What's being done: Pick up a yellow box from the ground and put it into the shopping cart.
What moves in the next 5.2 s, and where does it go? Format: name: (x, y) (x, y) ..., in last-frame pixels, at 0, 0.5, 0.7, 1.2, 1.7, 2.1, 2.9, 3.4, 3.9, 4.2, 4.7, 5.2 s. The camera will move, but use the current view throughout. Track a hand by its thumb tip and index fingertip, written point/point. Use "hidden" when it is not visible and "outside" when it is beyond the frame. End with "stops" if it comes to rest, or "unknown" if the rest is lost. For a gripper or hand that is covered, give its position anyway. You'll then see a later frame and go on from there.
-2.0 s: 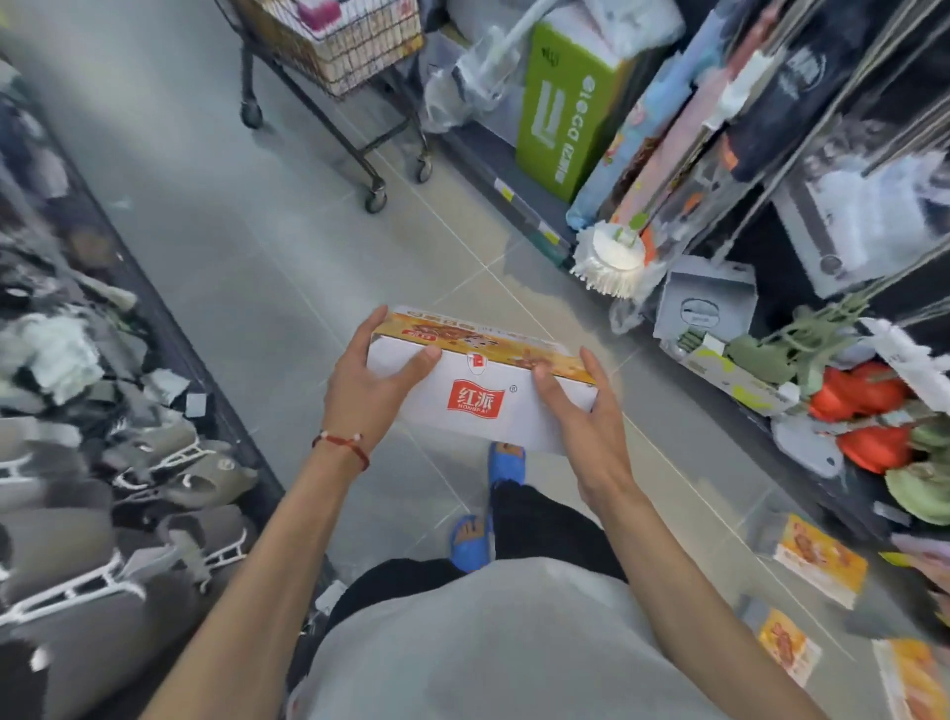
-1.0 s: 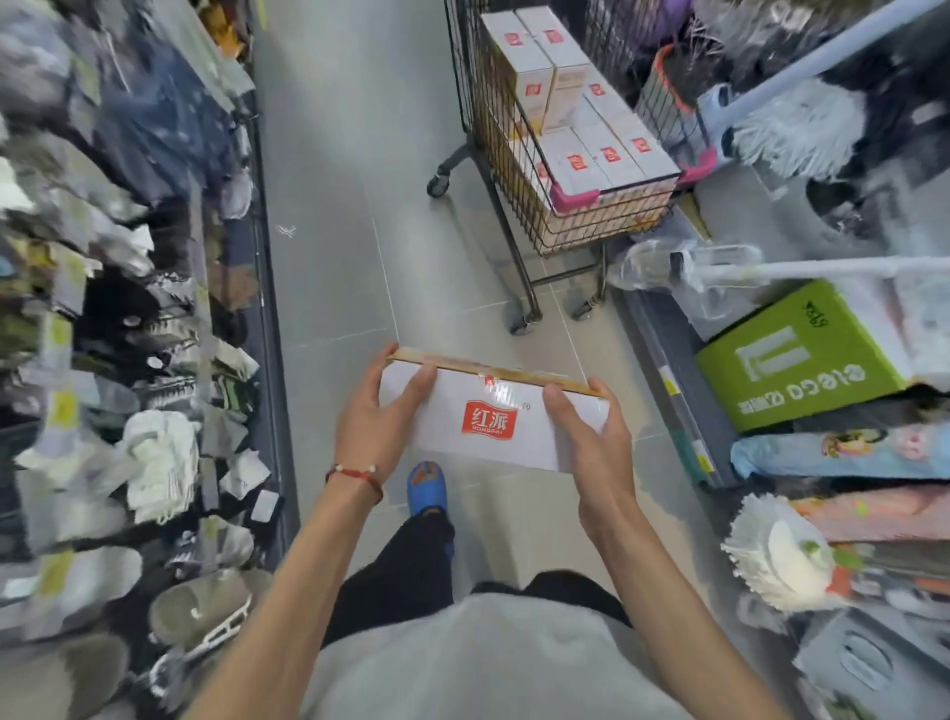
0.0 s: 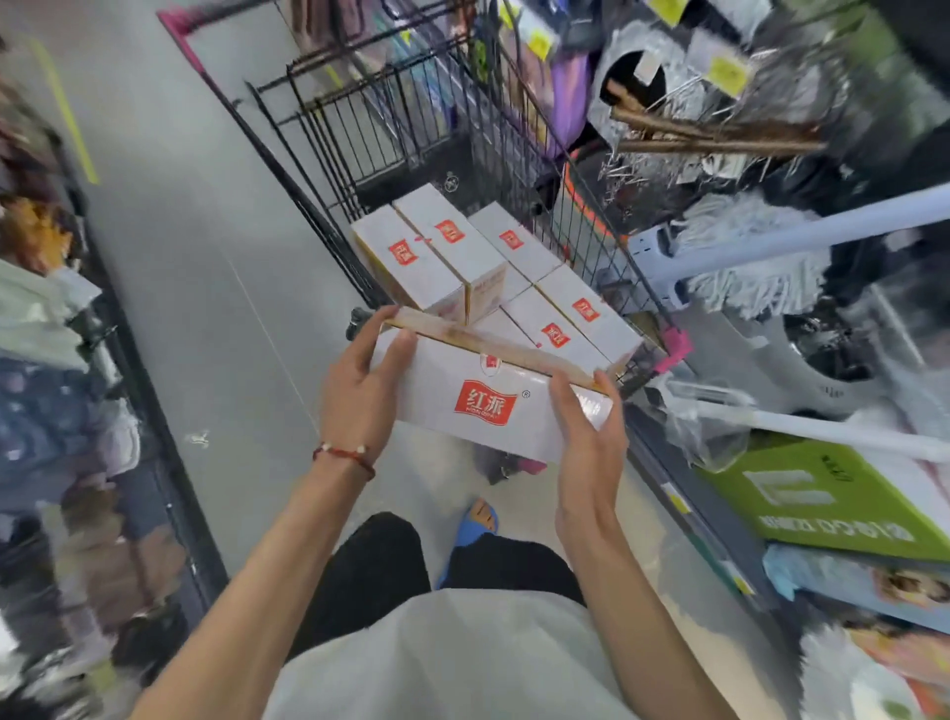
yellow and white snack box: (488, 387) (518, 215) (514, 186) (496, 204) (483, 224) (481, 221) (487, 218) (487, 218) hidden hidden hidden hidden
left hand: (405, 328)/(404, 308) (473, 143)/(479, 140) (483, 120)/(490, 120) (481, 145)/(480, 154) (474, 172)/(466, 188) (468, 180)/(461, 186) (479, 178)/(496, 167) (544, 373)/(564, 377) outside outside outside outside
right hand: (555, 383)/(592, 365) (580, 228)/(612, 235) (572, 200)/(594, 213) (557, 216)/(564, 232) (517, 232)/(534, 251) (510, 220)/(533, 250) (537, 249)/(551, 240) (547, 495)/(562, 488) outside outside outside outside

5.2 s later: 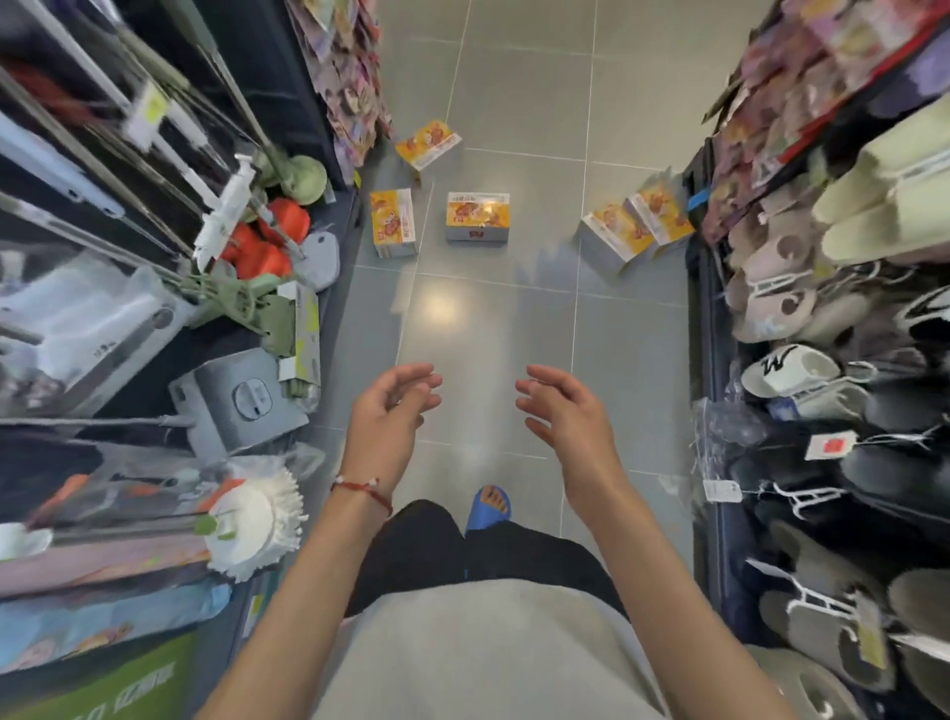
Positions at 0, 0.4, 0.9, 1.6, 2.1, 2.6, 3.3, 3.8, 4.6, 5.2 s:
yellow and white snack box: (478, 217) (478, 217) (478, 217) (478, 217) (478, 217) (478, 217) (478, 203) (477, 207) (472, 144) (441, 40)
left hand: (424, 387)/(435, 371) (442, 183)/(451, 173) (469, 28)/(477, 18) (467, 39)/(468, 43) (454, 142)/(456, 146) (457, 208)/(444, 218) (459, 194)/(455, 201) (455, 184)/(449, 201) (436, 126)/(431, 134) (397, 7)/(393, 12)
right hand: (530, 387)/(524, 370) (532, 185)/(526, 175) (542, 34)/(539, 34) (526, 34)/(522, 28) (504, 145)/(502, 145) (499, 209)/(507, 214) (497, 203)/(501, 203) (496, 185)/(503, 198) (489, 108)/(502, 124) (465, 3)/(476, 10)

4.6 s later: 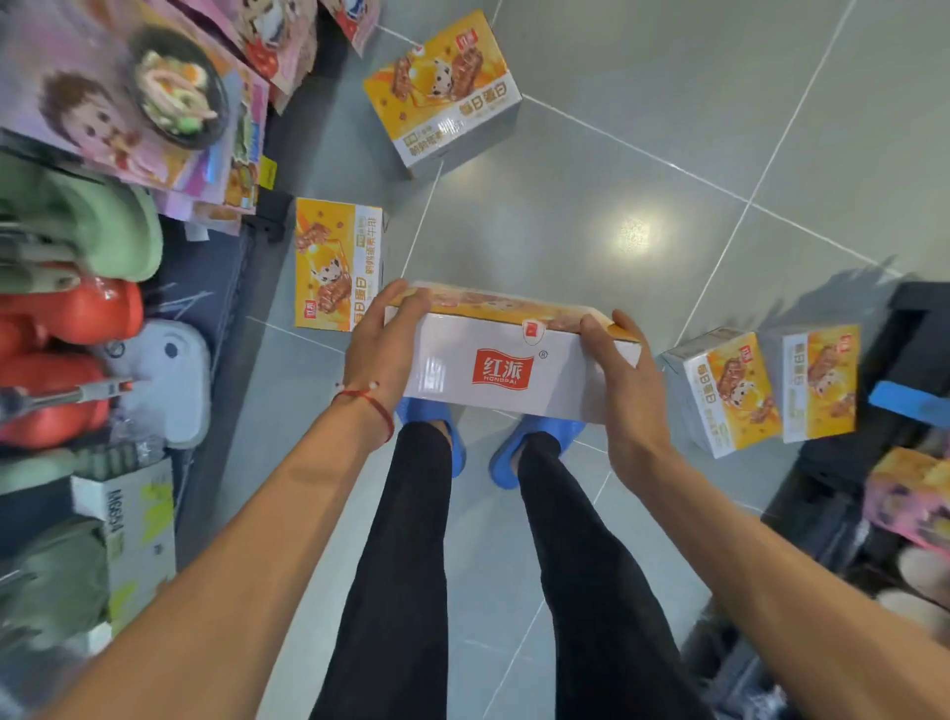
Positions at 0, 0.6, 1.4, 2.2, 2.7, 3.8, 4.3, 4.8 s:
yellow and white snack box: (509, 353) outside hidden outside outside outside outside outside
left hand: (422, 291)/(411, 280) outside unknown
right hand: (584, 322)/(608, 307) (645, 557)/(706, 399) unknown

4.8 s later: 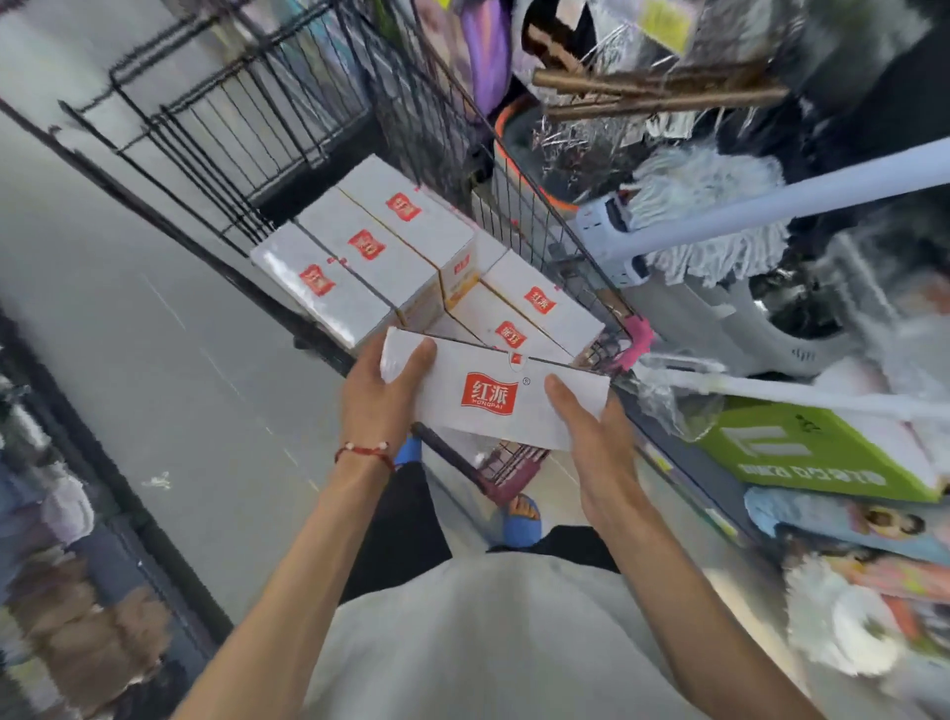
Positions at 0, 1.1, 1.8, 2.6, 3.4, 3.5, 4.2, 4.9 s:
yellow and white snack box: (491, 390) (435, 393) (415, 379) (419, 435) hidden hidden hidden hidden
left hand: (429, 342)/(417, 332) (420, 356)/(413, 332) (388, 359)/(373, 300) (507, 550)/(537, 540) outside outside outside outside
right hand: (550, 379)/(565, 362) (481, 421)/(505, 422) (468, 414)/(492, 416) (550, 689)/(565, 676) outside outside outside outside

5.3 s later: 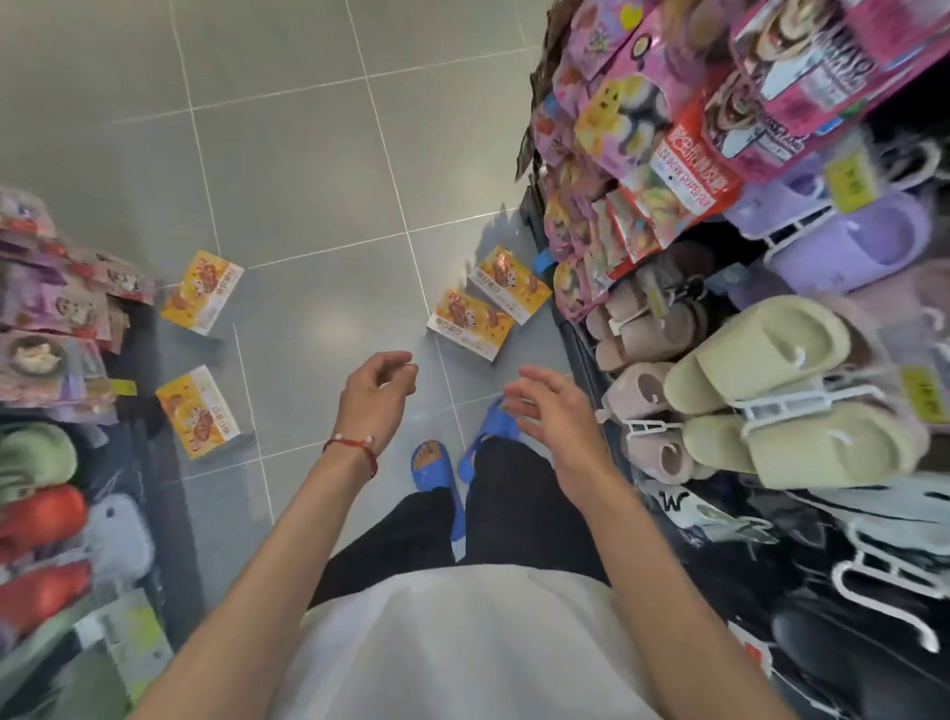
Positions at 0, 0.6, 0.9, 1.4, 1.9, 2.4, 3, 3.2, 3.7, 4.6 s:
yellow and white snack box: (471, 324) (471, 324) (471, 324) (471, 324) (474, 327) (454, 318) (389, 268) (363, 256) (336, 294) outside
left hand: (408, 368)/(412, 358) (437, 292)/(436, 292) (436, 301)/(437, 302) (436, 301)/(434, 307) (452, 296)/(447, 306) (426, 278)/(420, 298) (329, 253)/(334, 258) (293, 253)/(291, 251) (263, 324)/(246, 331) outside
right hand: (520, 382)/(515, 370) (519, 299)/(513, 292) (501, 312)/(498, 305) (493, 316)/(494, 325) (502, 309)/(507, 322) (486, 289)/(496, 309) (420, 243)/(444, 224) (389, 223)/(408, 203) (366, 241)/(368, 199) outside

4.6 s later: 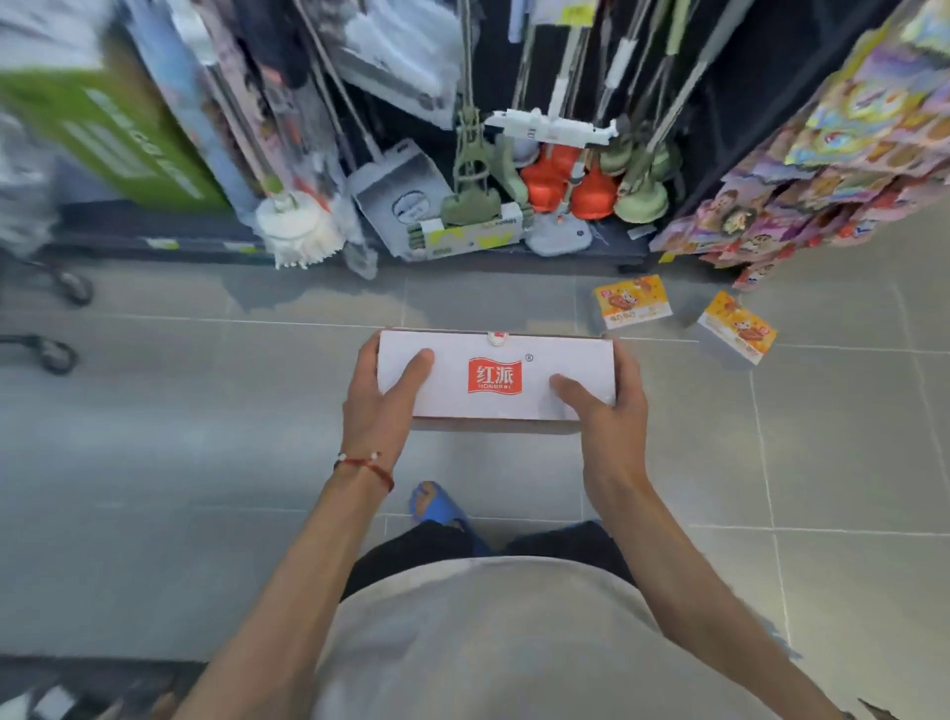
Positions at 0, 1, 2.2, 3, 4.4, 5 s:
yellow and white snack box: (496, 379) outside outside outside outside outside
left hand: (420, 352)/(401, 333) outside outside outside outside outside
right hand: (553, 379)/(595, 338) outside outside outside outside outside

